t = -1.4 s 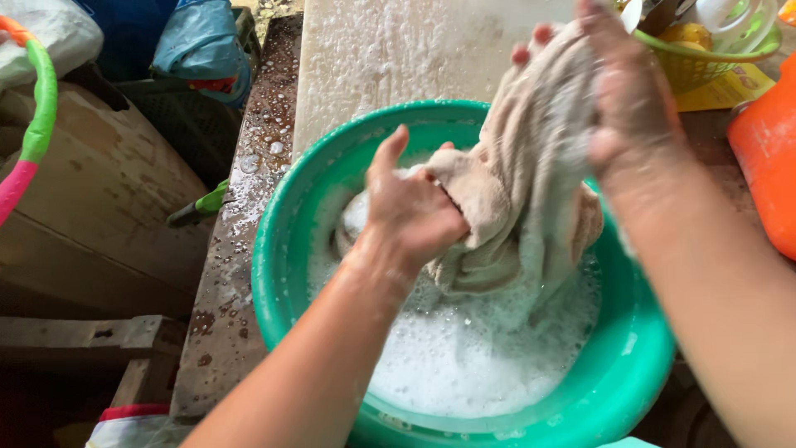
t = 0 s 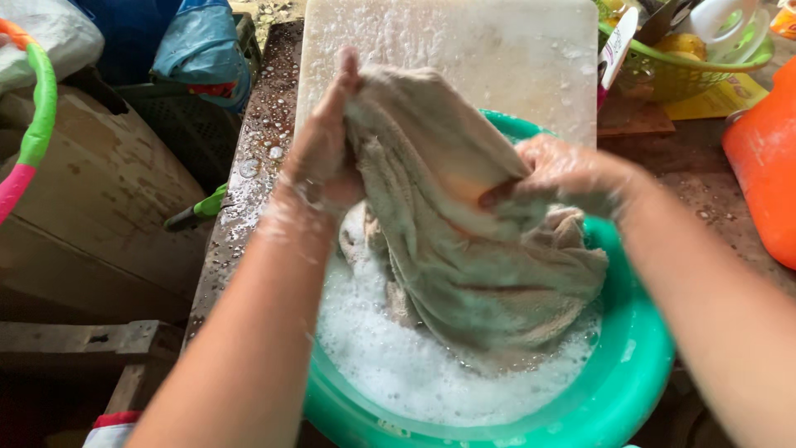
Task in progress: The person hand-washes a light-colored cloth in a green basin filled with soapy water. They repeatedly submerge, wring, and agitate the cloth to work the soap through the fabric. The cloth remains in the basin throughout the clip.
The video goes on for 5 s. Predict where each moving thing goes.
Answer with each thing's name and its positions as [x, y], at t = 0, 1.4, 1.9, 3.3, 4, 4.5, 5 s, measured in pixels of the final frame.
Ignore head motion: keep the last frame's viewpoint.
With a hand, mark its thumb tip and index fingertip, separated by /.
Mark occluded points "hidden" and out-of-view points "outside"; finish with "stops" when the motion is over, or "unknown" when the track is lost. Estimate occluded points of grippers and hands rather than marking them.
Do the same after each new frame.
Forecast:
beige cloth: [466, 230] [521, 213] [452, 230] [462, 236] [493, 245] [496, 241] [511, 223]
left hand: [346, 60]/[410, 85] [450, 176]/[493, 151] [366, 43]/[407, 43] [369, 70]/[409, 73] [483, 137]/[515, 148] [496, 80]/[506, 100] [444, 121]/[465, 122]
right hand: [495, 162]/[494, 157] outside/[533, 45] [464, 173]/[448, 149] [477, 187]/[466, 170] [453, 132]/[481, 118] [476, 187]/[458, 160] [516, 53]/[499, 53]

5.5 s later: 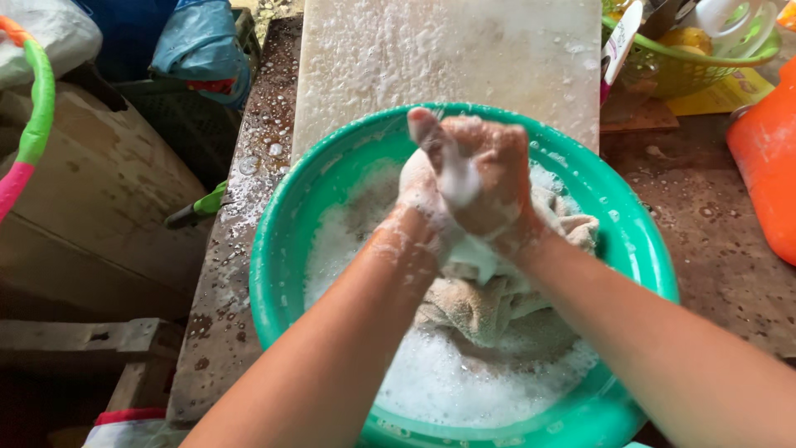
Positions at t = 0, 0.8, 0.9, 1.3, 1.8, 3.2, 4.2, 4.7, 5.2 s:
beige cloth: [491, 280] [491, 211] [496, 212] [495, 252] [484, 251] [455, 251] [473, 252] [481, 235] [481, 256]
left hand: [457, 124]/[498, 130] [375, 78]/[426, 94] [407, 100]/[449, 100] [460, 107]/[498, 129] [483, 139]/[458, 114] [417, 95]/[435, 105] [482, 198]/[461, 162] [386, 106]/[413, 110] [502, 149]/[488, 130]
right hand: [424, 133]/[432, 161] [539, 79]/[521, 73] [514, 50]/[492, 57] [462, 96]/[471, 110] [473, 130]/[467, 163] [449, 118]/[427, 143] [462, 133]/[454, 112] [466, 122]/[462, 121] [464, 102]/[484, 114]

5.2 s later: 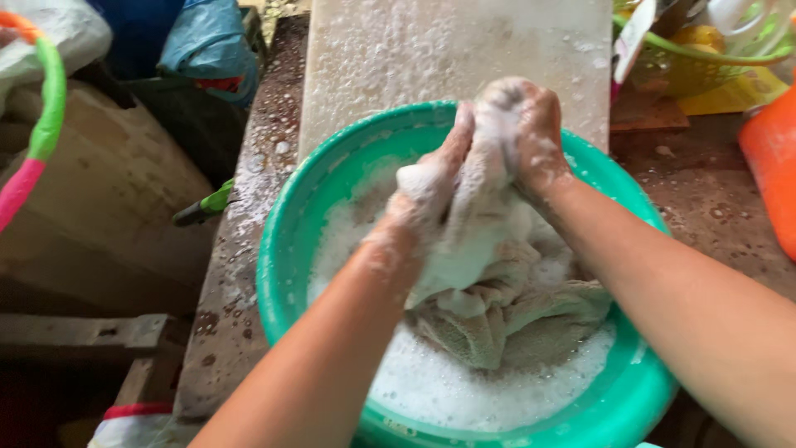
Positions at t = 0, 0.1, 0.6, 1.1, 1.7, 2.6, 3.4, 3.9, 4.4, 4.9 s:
beige cloth: [485, 255] [481, 249] [437, 221] [482, 218] [481, 246] [443, 238] [482, 233] [457, 235] [483, 296] [453, 255]
left hand: [507, 146]/[493, 127] [507, 180]/[492, 143] [369, 63]/[401, 44] [408, 104]/[435, 110] [407, 135]/[436, 153] [372, 97]/[381, 112] [431, 162]/[419, 137] [370, 75]/[411, 91] [438, 126]/[475, 130] [348, 153]/[350, 110]
right hand: [469, 99]/[489, 111] [461, 87]/[481, 104] [462, 131]/[449, 142] [488, 96]/[455, 92] [492, 132]/[477, 124] [441, 206]/[430, 205] [558, 33]/[544, 37] [476, 173]/[459, 168] [418, 151]/[431, 146] [469, 206]/[452, 182]

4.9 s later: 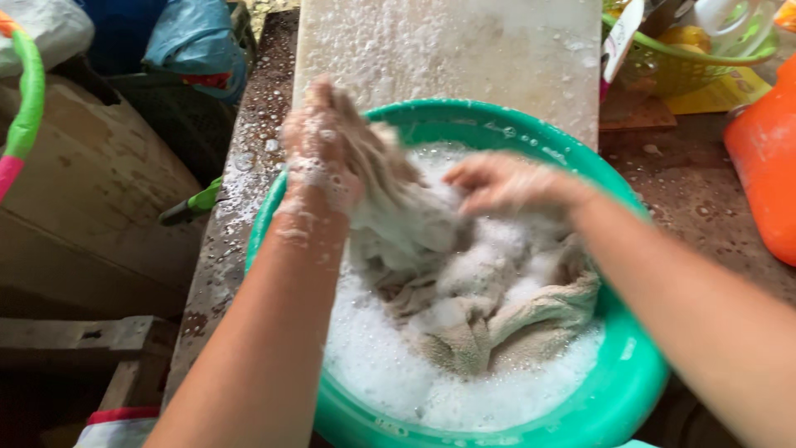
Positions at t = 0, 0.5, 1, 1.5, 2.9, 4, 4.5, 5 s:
beige cloth: [448, 255] [483, 219] [472, 223] [472, 257] [465, 233] [440, 245] [477, 226] [419, 237]
left hand: [341, 152]/[342, 109] [460, 157]/[448, 148] [370, 95]/[424, 108] [405, 111]/[424, 118] [365, 83]/[401, 89] [349, 38]/[331, 54] [485, 266]/[455, 259] [386, 55]/[398, 72]
right hand: [463, 206]/[446, 182] [482, 87]/[477, 79] [472, 96]/[476, 93] [449, 108]/[454, 135] [481, 133]/[482, 135] [485, 154]/[482, 159] [486, 74]/[480, 77] [488, 286]/[473, 248]

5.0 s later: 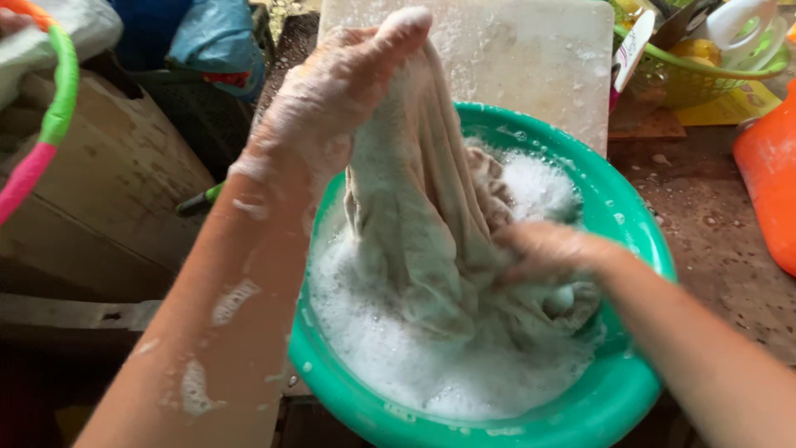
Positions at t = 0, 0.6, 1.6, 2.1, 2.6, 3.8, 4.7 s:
beige cloth: [429, 230] [452, 242] [479, 253] [484, 181] [440, 234] [446, 223] [439, 225]
left hand: [405, 52]/[415, 68] [429, 205]/[424, 201] [462, 316]/[476, 268] [374, 130]/[380, 125] [362, 136]/[359, 130] [429, 167]/[426, 152] [364, 25]/[384, 39]
right hand: [495, 282]/[481, 244] [484, 255]/[485, 226] [484, 235]/[463, 227] [575, 35]/[570, 25] [443, 254]/[448, 199] [504, 164]/[497, 157] [432, 214]/[422, 213]

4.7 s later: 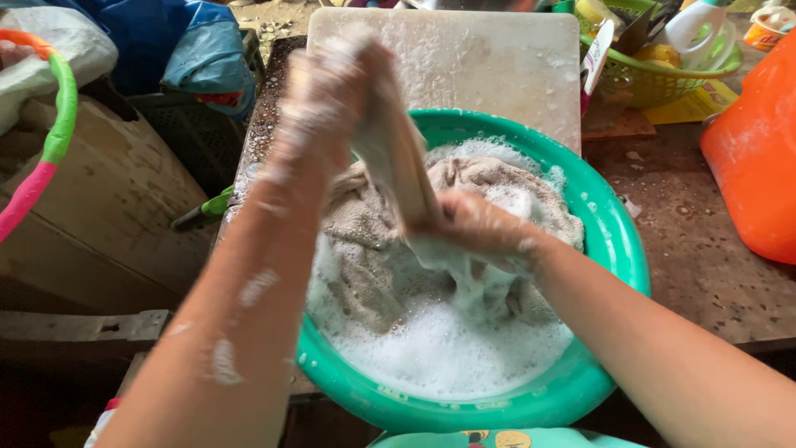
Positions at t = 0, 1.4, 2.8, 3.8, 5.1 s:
beige cloth: [429, 224] [436, 194] [466, 212] [459, 217] [415, 207]
left hand: [356, 47]/[374, 59] outside/[321, 11] [467, 153]/[458, 120] [461, 130]/[463, 139] [377, 53]/[404, 60]
right hand: [421, 213]/[413, 214] [538, 149]/[522, 144] [484, 105]/[475, 93] [483, 88]/[470, 45] [421, 229]/[415, 188]

